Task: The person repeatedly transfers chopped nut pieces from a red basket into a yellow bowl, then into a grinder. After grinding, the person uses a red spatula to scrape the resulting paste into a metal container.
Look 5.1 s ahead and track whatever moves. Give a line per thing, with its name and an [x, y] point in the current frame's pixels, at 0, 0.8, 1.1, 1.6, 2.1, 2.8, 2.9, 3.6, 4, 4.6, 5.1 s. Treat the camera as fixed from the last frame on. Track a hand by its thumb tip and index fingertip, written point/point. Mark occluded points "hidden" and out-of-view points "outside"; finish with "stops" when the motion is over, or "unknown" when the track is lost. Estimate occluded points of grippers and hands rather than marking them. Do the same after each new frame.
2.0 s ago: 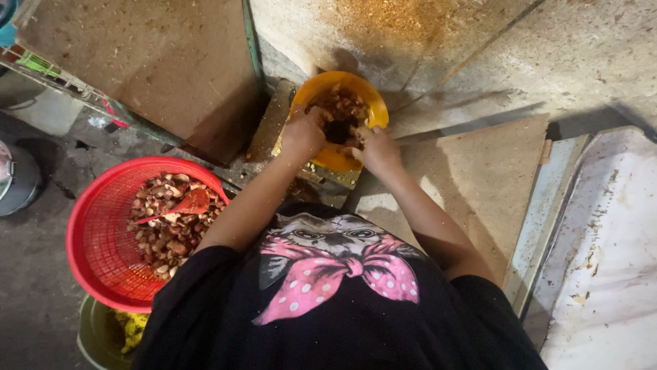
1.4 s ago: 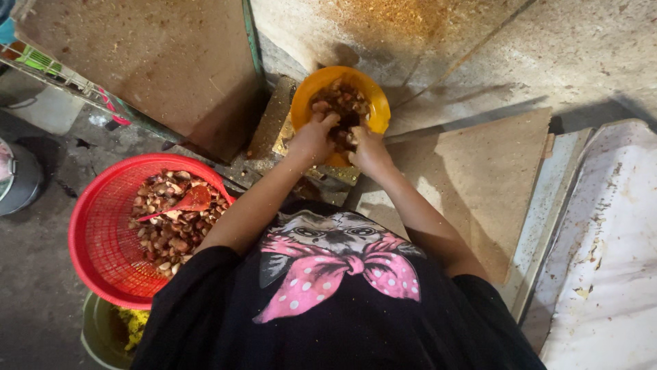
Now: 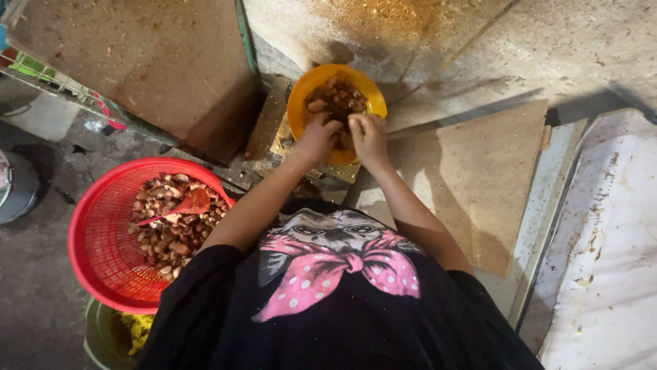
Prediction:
bunch of chopped nut pieces: [337, 105] [338, 102] [337, 103] [337, 106] [348, 98] [361, 83] [360, 81] [352, 79] [357, 88] [367, 106] [361, 114]
left hand: [333, 139]/[339, 128] [335, 138]/[336, 124] [329, 138]/[333, 124] [319, 141]/[329, 127] [326, 119]/[328, 96] [336, 130]/[341, 121] [341, 131]/[347, 123] [343, 139]/[347, 123] [336, 139]/[343, 128] [335, 139]/[335, 136] [334, 140]/[337, 135]
right hand: [352, 121]/[352, 117] [349, 148]/[354, 130] [355, 147]/[349, 128] [354, 148]/[349, 124] [361, 118]/[360, 108] [372, 121]/[354, 116] [354, 113]/[361, 95] [368, 65]/[376, 56] [326, 85]/[335, 69] [368, 98]/[367, 82] [358, 126]/[362, 110]

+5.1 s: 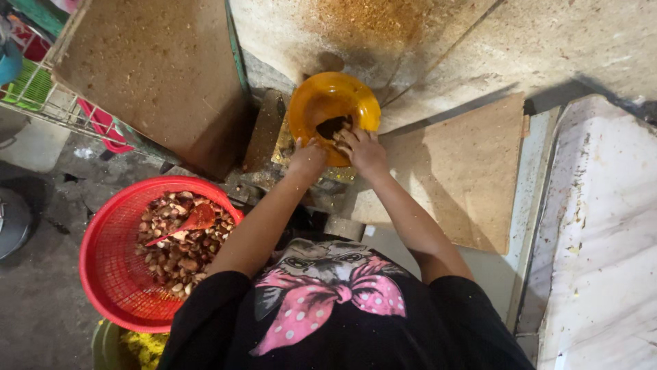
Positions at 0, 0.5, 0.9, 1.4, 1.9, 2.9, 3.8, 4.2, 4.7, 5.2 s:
bunch of chopped nut pieces: [342, 136] [336, 142] [326, 141] [336, 139] [337, 127] hidden hidden hidden hidden hidden
bunch of chopped nut pieces: hidden hidden hidden hidden hidden hidden hidden [159, 238] [167, 230] [149, 219]
left hand: [318, 163]/[321, 156] [318, 160]/[320, 153] [315, 160]/[320, 152] [318, 157]/[330, 140] [314, 166]/[333, 142] [270, 158]/[268, 139] [129, 247]/[112, 234] [148, 218]/[125, 224] [152, 205]/[146, 214] [138, 204]/[148, 206]
right hand: [341, 148]/[343, 131] [348, 148]/[337, 140] [328, 136]/[330, 135] [340, 137]/[342, 121] [350, 132]/[350, 135] [354, 104]/[356, 92] [206, 215]/[197, 234] [192, 209]/[183, 230] [199, 211]/[197, 219] [150, 193]/[153, 198]

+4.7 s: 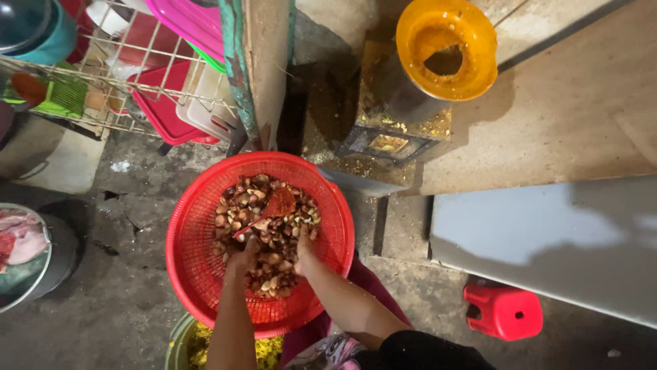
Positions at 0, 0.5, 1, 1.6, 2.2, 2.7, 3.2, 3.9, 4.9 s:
bunch of chopped nut pieces: [273, 257] [264, 261] [304, 220] [458, 158] outside outside outside outside outside
left hand: [249, 232]/[242, 242] [245, 244]/[253, 241] [278, 200]/[288, 193] [437, 130]/[424, 125] outside outside outside outside outside
right hand: [303, 225]/[299, 234] [258, 228]/[258, 229] [308, 201]/[306, 191] [493, 133]/[473, 118] outside outside outside outside outside

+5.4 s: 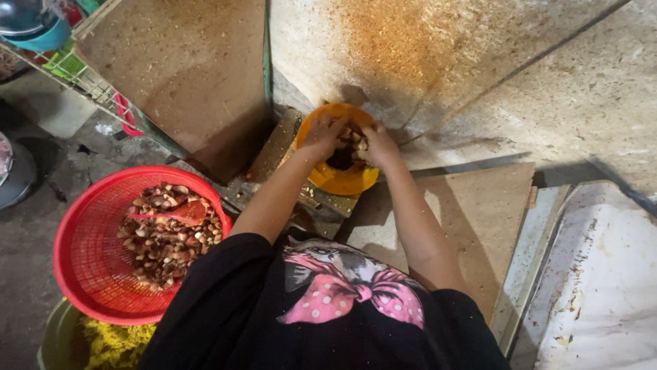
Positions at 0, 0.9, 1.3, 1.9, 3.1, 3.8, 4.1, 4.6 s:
left hand: [343, 146]/[347, 119] [340, 164]/[348, 127] [342, 165]/[347, 150] [341, 167]/[350, 145] [336, 158]/[336, 140] [332, 162]/[329, 142] [337, 159]/[333, 143] [341, 167]/[324, 127]
right hand: [359, 154]/[359, 126] [357, 173]/[359, 144] [354, 169]/[352, 145] [353, 171]/[355, 146] [356, 161]/[360, 148] [383, 140]/[377, 141] [393, 135]/[378, 129] [379, 148]/[383, 134]

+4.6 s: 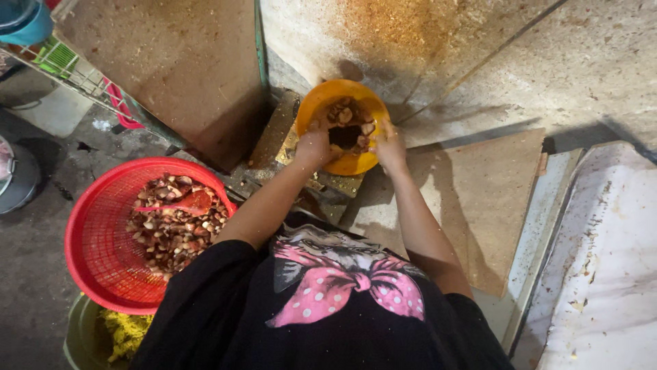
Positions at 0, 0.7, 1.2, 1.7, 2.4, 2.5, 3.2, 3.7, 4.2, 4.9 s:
red plastic spatula: [190, 205] [190, 205] [190, 205] [190, 205] [190, 205] [190, 205] [190, 205] [190, 205] [144, 184] [146, 215]
bunch of chopped nut pieces: [349, 121] [345, 114] [337, 130] [337, 135] [344, 139] [341, 137] hidden hidden hidden hidden
left hand: [339, 155]/[320, 115] [342, 149]/[323, 107] [337, 153]/[325, 114] [343, 149]/[332, 119] [337, 149]/[334, 125] [333, 132]/[336, 119] [167, 164]/[170, 164] [105, 201]/[97, 204] [86, 196]/[95, 196] [77, 197]/[110, 200]
right hand: [378, 134]/[382, 119] [355, 111]/[360, 100] [338, 134]/[329, 114] [348, 135]/[341, 127] [352, 149]/[349, 133] [353, 145]/[352, 129] [363, 128]/[359, 120] [247, 159]/[245, 155] [149, 196]/[147, 177] [87, 168]/[115, 151]

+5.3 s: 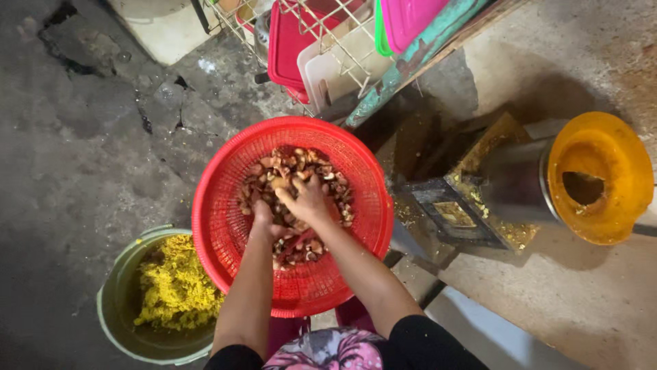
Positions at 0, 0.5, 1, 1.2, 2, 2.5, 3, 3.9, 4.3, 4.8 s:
bunch of chopped nut pieces: [283, 203] [301, 197] [356, 200] [365, 200] outside outside outside outside outside outside
left hand: [255, 190]/[281, 195] [275, 187]/[289, 181] [338, 179]/[348, 178] [345, 179]/[355, 181] outside outside outside outside outside outside
right hand: [279, 194]/[296, 180] [293, 199]/[305, 185] [361, 192]/[361, 186] [375, 189]/[373, 182] outside outside outside outside outside outside

